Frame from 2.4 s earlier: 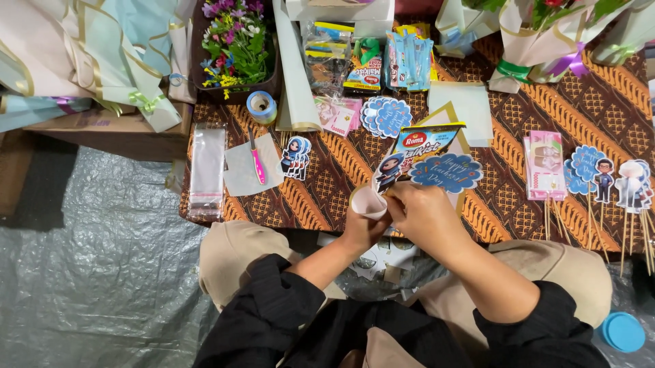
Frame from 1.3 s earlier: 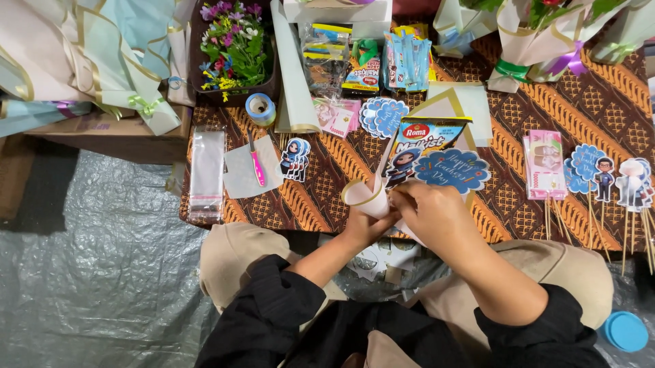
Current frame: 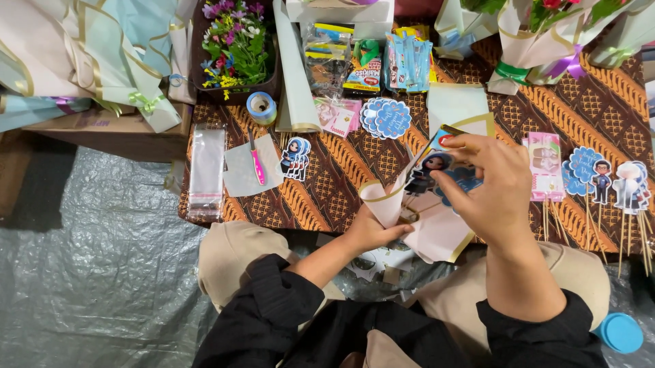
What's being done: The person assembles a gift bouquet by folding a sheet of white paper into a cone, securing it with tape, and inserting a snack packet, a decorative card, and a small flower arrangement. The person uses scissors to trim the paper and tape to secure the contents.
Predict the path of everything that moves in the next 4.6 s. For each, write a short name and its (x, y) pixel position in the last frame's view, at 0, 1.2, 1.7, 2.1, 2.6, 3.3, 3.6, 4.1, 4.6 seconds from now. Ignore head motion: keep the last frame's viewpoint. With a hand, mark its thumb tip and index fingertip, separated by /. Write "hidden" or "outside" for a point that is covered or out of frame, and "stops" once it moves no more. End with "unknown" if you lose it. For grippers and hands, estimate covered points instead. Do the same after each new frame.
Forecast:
paper-wrapped snack bouquet with card toppers: (428, 194) (437, 217) (430, 199) (412, 173) (405, 168) (371, 145) (378, 143) (393, 145) (381, 141)
left hand: (412, 234)/(404, 200) (410, 245)/(409, 226) (407, 235)/(407, 212) (395, 223)/(390, 195) (400, 219)/(392, 195) (382, 200)/(367, 178) (387, 200)/(372, 177) (387, 197)/(377, 178) (383, 193)/(371, 174)
right hand: (433, 166)/(448, 146) (442, 185)/(444, 160) (439, 176)/(448, 146) (452, 161)/(460, 137) (458, 154)/(466, 127) (381, 222)/(389, 188) (379, 217)/(388, 181) (384, 211)/(397, 183) (399, 185)/(402, 178)

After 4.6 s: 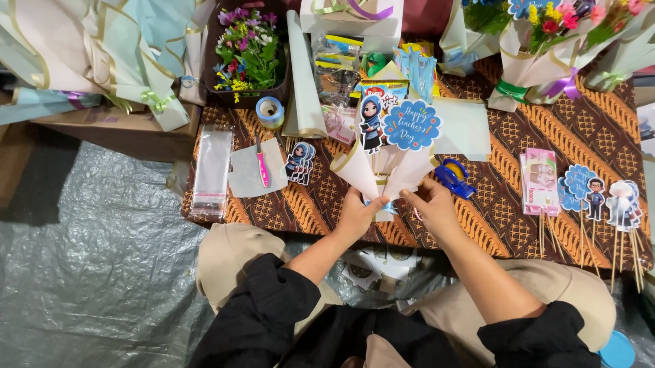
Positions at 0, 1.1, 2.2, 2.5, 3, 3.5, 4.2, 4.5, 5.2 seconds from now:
paper-wrapped snack bouquet with card toppers: (389, 151) (383, 148) (173, 94) (108, 101) (110, 101) (113, 103) (122, 97) (127, 95) (165, 82)
purple and yellow flower sprig: hidden hidden hidden hidden hidden (255, 7) outside outside (376, 62)
left hand: (389, 202)/(377, 183) (386, 197)/(370, 189) (224, 113)/(223, 130) (163, 109)/(156, 125) (163, 115)/(158, 128) (164, 111)/(160, 127) (178, 110)/(172, 124) (179, 109)/(174, 123) (219, 115)/(207, 120)
right hand: (404, 194)/(408, 188) (482, 151)/(469, 166) (272, 55)/(272, 53) (262, 59)/(269, 51) (264, 57)/(271, 58) (250, 31)/(250, 19) (263, 19)/(267, 13) (276, 23)/(286, 9) (363, 91)/(374, 88)

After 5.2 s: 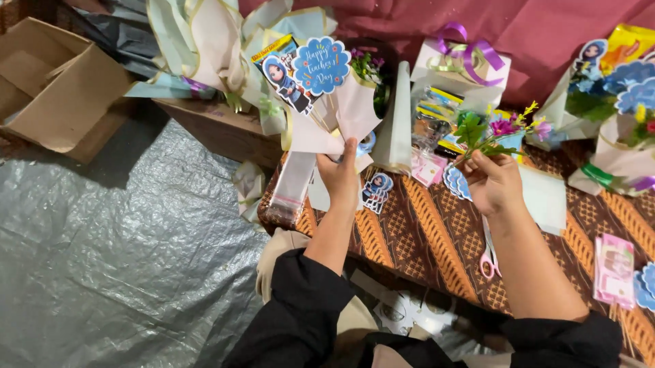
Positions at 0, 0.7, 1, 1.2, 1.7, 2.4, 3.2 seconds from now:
paper-wrapped snack bouquet with card toppers: (319, 104) (484, 214) (500, 236) (504, 243) (503, 249) stops
purple and yellow flower sprig: (496, 133) (592, 243) (574, 252) (565, 243) (531, 244) (529, 245) (519, 249)
left hand: (353, 140)/(333, 140) (468, 266)/(453, 240) (480, 286)/(473, 261) (482, 290)/(478, 267) (480, 292)/(476, 265) stops
right hand: (476, 153)/(486, 153) (551, 248)/(566, 250) (550, 244)/(566, 256) (549, 247)/(568, 271) (520, 255)/(530, 263) (522, 255)/(529, 260) (509, 265)/(521, 268)

